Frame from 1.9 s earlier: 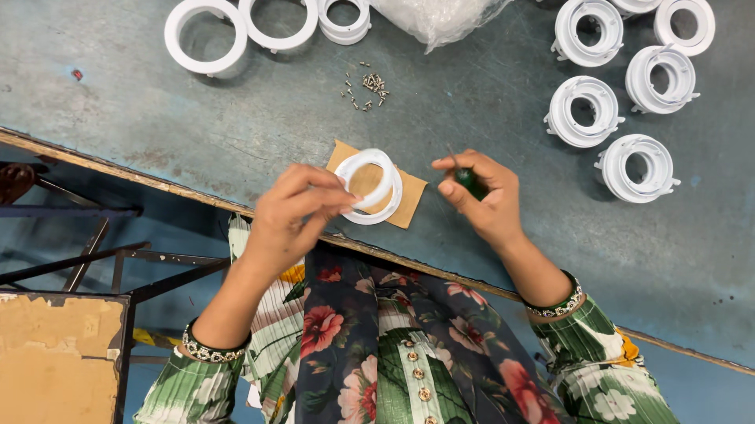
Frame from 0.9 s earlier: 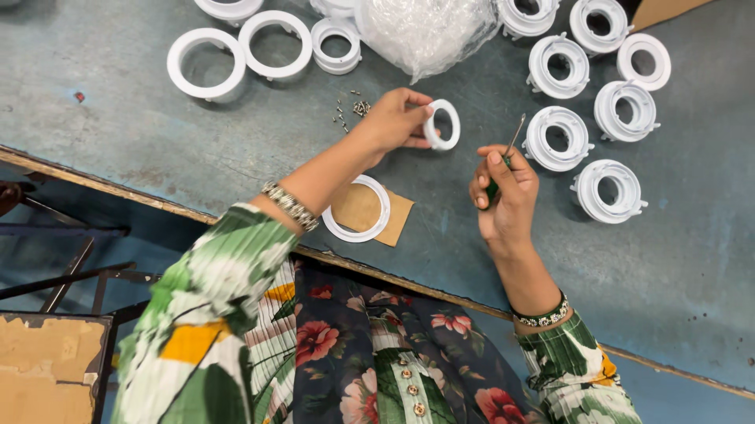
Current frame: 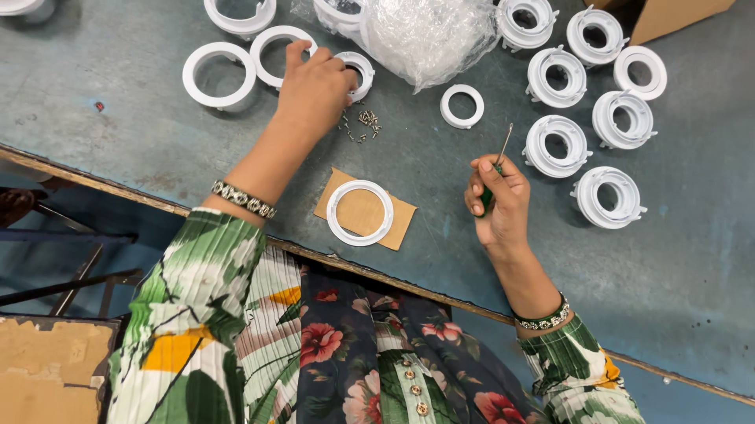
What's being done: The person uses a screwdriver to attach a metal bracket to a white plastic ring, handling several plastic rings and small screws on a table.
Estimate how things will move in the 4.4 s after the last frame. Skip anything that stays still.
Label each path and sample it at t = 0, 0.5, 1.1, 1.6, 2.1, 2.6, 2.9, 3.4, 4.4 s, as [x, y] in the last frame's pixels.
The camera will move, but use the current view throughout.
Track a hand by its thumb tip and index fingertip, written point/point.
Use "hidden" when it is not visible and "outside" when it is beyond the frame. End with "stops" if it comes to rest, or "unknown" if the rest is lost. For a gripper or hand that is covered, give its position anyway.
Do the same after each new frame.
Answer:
green-handled screwdriver: [495, 170] [483, 185] [427, 205] [416, 212] [409, 217] stops
small white plastic ring: [350, 75] [349, 140] [342, 179] [352, 215] [354, 216] [354, 214] [353, 214] [354, 211] [361, 210]
left hand: [344, 98]/[346, 88] [330, 149]/[334, 130] [331, 205]/[329, 186] [347, 247]/[356, 239] [351, 248]/[361, 238] [345, 246]/[357, 238] [344, 245]/[358, 237] [347, 243]/[359, 236] [370, 228]/[374, 224]
right hand: [485, 164]/[476, 168] [456, 180]/[449, 183] [401, 229]/[405, 199] [393, 235]/[403, 217] [387, 234]/[393, 211] [386, 235]/[394, 210] stops

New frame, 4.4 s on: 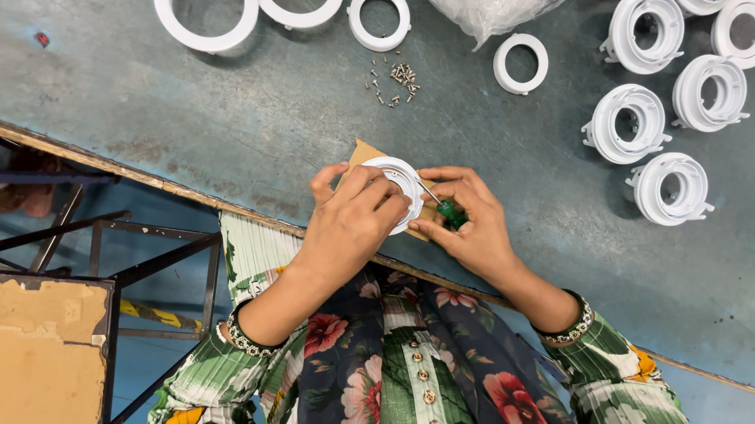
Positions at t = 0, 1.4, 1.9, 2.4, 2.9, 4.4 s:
green-handled screwdriver: [444, 206] [442, 205] [442, 205] [454, 200] [455, 210] [469, 199]
left hand: [396, 211]/[402, 208] [361, 197]/[356, 178] [360, 192]/[356, 176] [351, 214]/[326, 165] [373, 249]/[351, 161] [341, 211]/[326, 152]
right hand: [412, 224]/[425, 195] [412, 226]/[426, 196] [412, 225]/[425, 196] [422, 220]/[437, 191] [415, 249]/[447, 179] [438, 222]/[454, 176]

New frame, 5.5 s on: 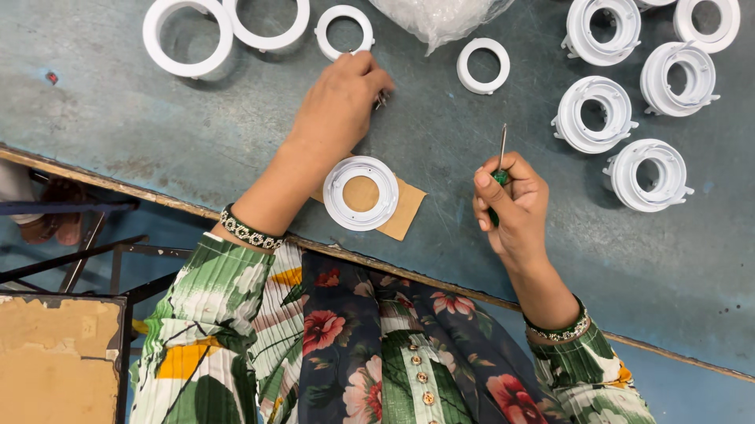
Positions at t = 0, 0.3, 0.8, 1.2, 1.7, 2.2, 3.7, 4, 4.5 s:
left hand: [366, 93]/[383, 84] [362, 83]/[370, 76] [335, 82]/[335, 71] [333, 72]/[331, 66] [344, 71]/[346, 62] [355, 66]/[356, 62] [336, 98]/[347, 92] [346, 98]/[346, 86] [362, 92]/[359, 84]
right hand: [481, 174]/[485, 175] [484, 176]/[486, 179] [498, 173]/[487, 169] [522, 163]/[491, 157] [516, 166]/[488, 159] [512, 167]/[486, 161] [507, 170]/[487, 163] stops

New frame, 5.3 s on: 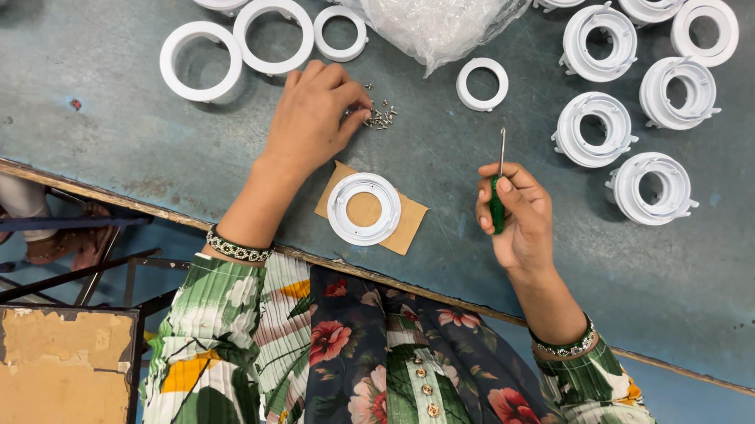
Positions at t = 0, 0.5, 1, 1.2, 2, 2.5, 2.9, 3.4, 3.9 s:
green-handled screwdriver: [498, 181] [498, 178] [493, 179] [483, 182] [449, 200] [452, 194] [452, 191] [457, 194] [447, 241]
small metal screw: hidden [392, 97] [388, 134] [393, 144] [403, 168] [408, 169] [412, 166] [416, 165] [407, 224]
left hand: [369, 117]/[364, 108] [387, 95]/[385, 91] [380, 131]/[390, 129] [384, 144]/[394, 140] [393, 165]/[403, 164] [401, 173]/[407, 165] [403, 183]/[404, 153] [377, 234]/[363, 206] [385, 232]/[378, 215]
right hand: [504, 182]/[486, 174] [502, 178]/[485, 172] [498, 179]/[480, 172] [489, 181]/[469, 170] [435, 208]/[444, 191] [441, 204]/[450, 185] [446, 200]/[451, 181] [449, 203]/[454, 184] [442, 249]/[446, 232]

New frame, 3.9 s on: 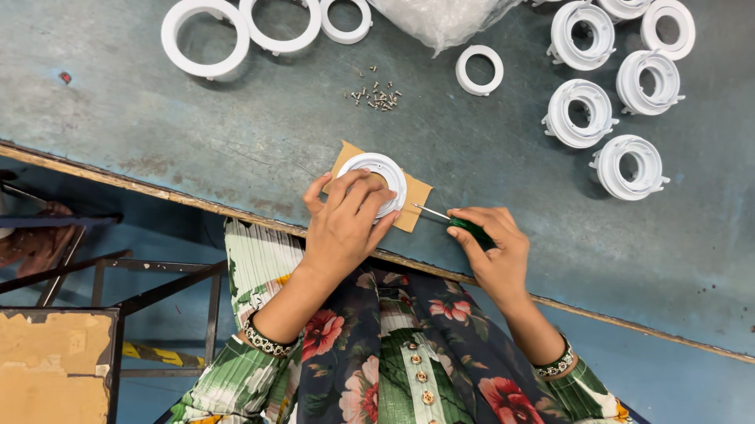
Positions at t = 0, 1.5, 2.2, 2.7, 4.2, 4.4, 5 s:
right hand: [451, 229]/[456, 212] [448, 226]/[450, 209] [450, 225]/[453, 212] [451, 222]/[454, 211] [455, 208]/[459, 224] [456, 216]/[453, 222] [439, 227]/[451, 218]

